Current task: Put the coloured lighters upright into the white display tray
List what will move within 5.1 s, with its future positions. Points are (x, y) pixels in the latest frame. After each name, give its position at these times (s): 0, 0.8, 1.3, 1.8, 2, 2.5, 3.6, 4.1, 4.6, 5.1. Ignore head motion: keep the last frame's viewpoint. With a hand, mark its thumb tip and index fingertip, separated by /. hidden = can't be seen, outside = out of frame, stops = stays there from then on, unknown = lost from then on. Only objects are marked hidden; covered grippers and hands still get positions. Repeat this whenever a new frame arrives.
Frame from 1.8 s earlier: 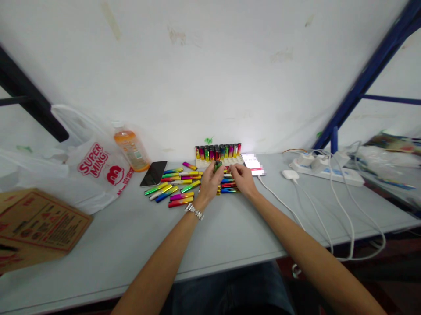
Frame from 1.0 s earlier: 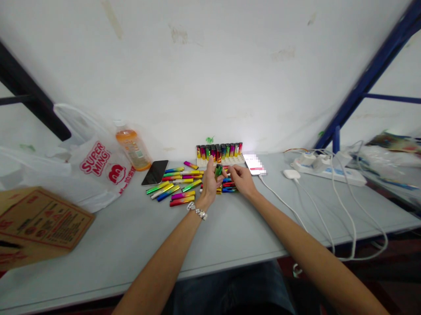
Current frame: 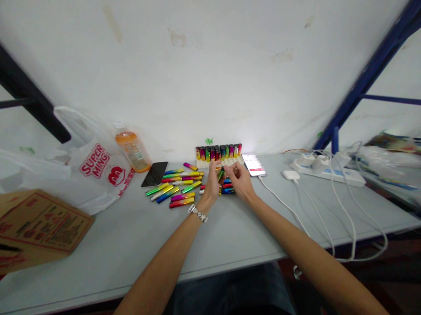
green and gold lighter: (221, 174) (236, 153) (227, 153) hidden hidden hidden hidden hidden hidden hidden
gold gradient lighter: hidden (226, 172) (221, 172) (213, 164) (219, 170) (218, 172) (217, 171) (231, 166) (233, 152) (233, 153)
left hand: (213, 160)/(223, 163) (217, 171)/(221, 170) (217, 174)/(221, 172) (220, 160)/(219, 162) (213, 156)/(216, 161) (218, 161)/(222, 178) (214, 160)/(220, 177) (226, 168)/(229, 163) (228, 182)/(228, 180) (218, 180)/(224, 178)
right hand: (225, 167)/(231, 175) (234, 152)/(235, 149) (228, 151)/(226, 150) (229, 154)/(225, 147) (229, 154)/(227, 143) (228, 163)/(224, 173) (228, 164)/(227, 174) (231, 163)/(231, 162) (234, 151)/(232, 150) (233, 151)/(230, 149)

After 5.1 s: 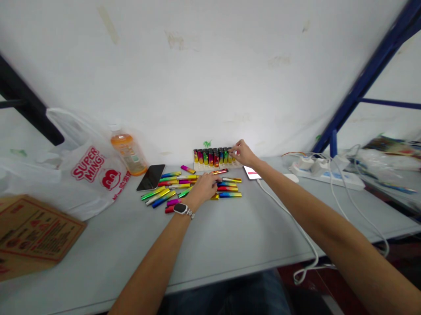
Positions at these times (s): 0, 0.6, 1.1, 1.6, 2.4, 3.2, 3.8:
blue and gold lighter: (227, 184) (227, 180) (217, 177) (215, 177) (219, 178) (226, 157) (219, 158)
left hand: (216, 184)/(222, 182) (223, 184)/(223, 182) (217, 164)/(216, 166) (213, 167)/(217, 181) (219, 168)/(225, 180) (228, 191)/(226, 188) (222, 190)/(224, 188)
right hand: (231, 154)/(228, 152) (232, 166)/(229, 164) (229, 170)/(227, 172) (226, 174)/(224, 176) (223, 174)/(229, 178) (225, 157)/(224, 155) (222, 156)/(218, 155)

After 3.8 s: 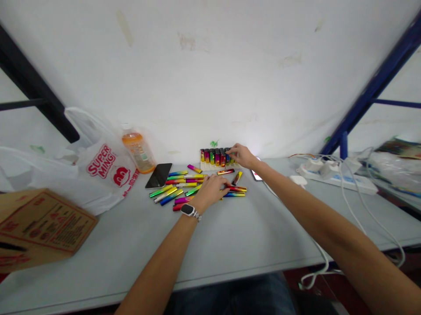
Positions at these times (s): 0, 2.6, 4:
red and gold lighter: (237, 189) (232, 177) (235, 157)
blue and gold lighter: (235, 194) (235, 194) (229, 178)
left hand: (230, 189)/(232, 187) (230, 170)/(227, 164) (232, 180)/(231, 177)
right hand: (230, 156)/(226, 155) (228, 178)/(228, 175) (236, 160)/(234, 153)

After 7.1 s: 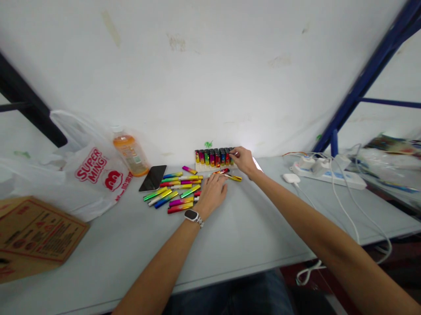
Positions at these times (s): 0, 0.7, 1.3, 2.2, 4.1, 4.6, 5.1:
gold lighter with silver end: (234, 178) (233, 178) (220, 175) (218, 178) (223, 174) (224, 161) (222, 161)
left hand: (226, 185)/(228, 178) (223, 180)/(226, 178) (220, 171)/(216, 171) (226, 174)/(221, 188) unknown
right hand: (231, 155)/(229, 155) (232, 176)/(231, 167) (220, 176)/(222, 179) (227, 174)/(228, 185) (224, 172)/(226, 173) (224, 159)/(224, 158) (222, 158)/(220, 158)

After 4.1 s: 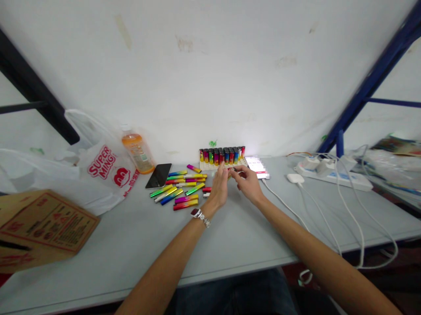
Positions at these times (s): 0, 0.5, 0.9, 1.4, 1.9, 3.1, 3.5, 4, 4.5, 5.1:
gold lighter with silver end: (228, 172) (229, 160) (227, 159) hidden hidden hidden hidden hidden hidden hidden
red and gold lighter: (228, 170) (228, 170) (227, 174) (229, 173) (236, 183) (238, 176) (247, 171) (247, 175) stops
gold metallic lighter: (221, 195) (221, 195) (221, 195) (221, 195) (221, 195) (221, 195) (226, 187) (226, 189) (229, 189) (225, 189)
right hand: (230, 170)/(231, 172) (229, 158)/(228, 157) (227, 157)/(225, 157) (233, 163)/(232, 157) (239, 168)/(232, 188) (233, 176)/(235, 178) (238, 172)/(238, 173) (241, 170)/(247, 184) (241, 170)/(246, 184) (242, 170)/(244, 182)

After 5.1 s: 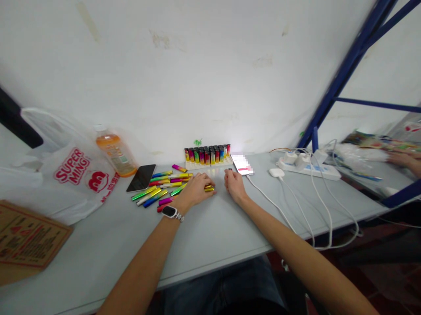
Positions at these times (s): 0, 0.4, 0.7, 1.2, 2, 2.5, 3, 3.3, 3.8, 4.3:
red and gold lighter: (226, 172) (225, 172) (230, 156) (229, 151) (229, 153) hidden hidden hidden hidden hidden
gold metallic lighter: (209, 187) (213, 187) (217, 182) (214, 181) (213, 174) (213, 167) (226, 167) (227, 172) stops
left hand: (216, 191)/(214, 189) (220, 189)/(219, 188) (225, 183)/(223, 182) (220, 172)/(219, 172) (215, 169)/(213, 169) (206, 164)/(203, 168) (210, 172)/(209, 178) (216, 183)/(215, 185) (218, 187)/(220, 186) (220, 182)/(226, 181)
right hand: (224, 168)/(227, 180) (225, 161)/(221, 164) (227, 155)/(228, 155) (228, 147)/(229, 146) (229, 150)/(228, 145) (216, 165)/(218, 168) (220, 163)/(222, 166) (227, 163)/(225, 177) stops

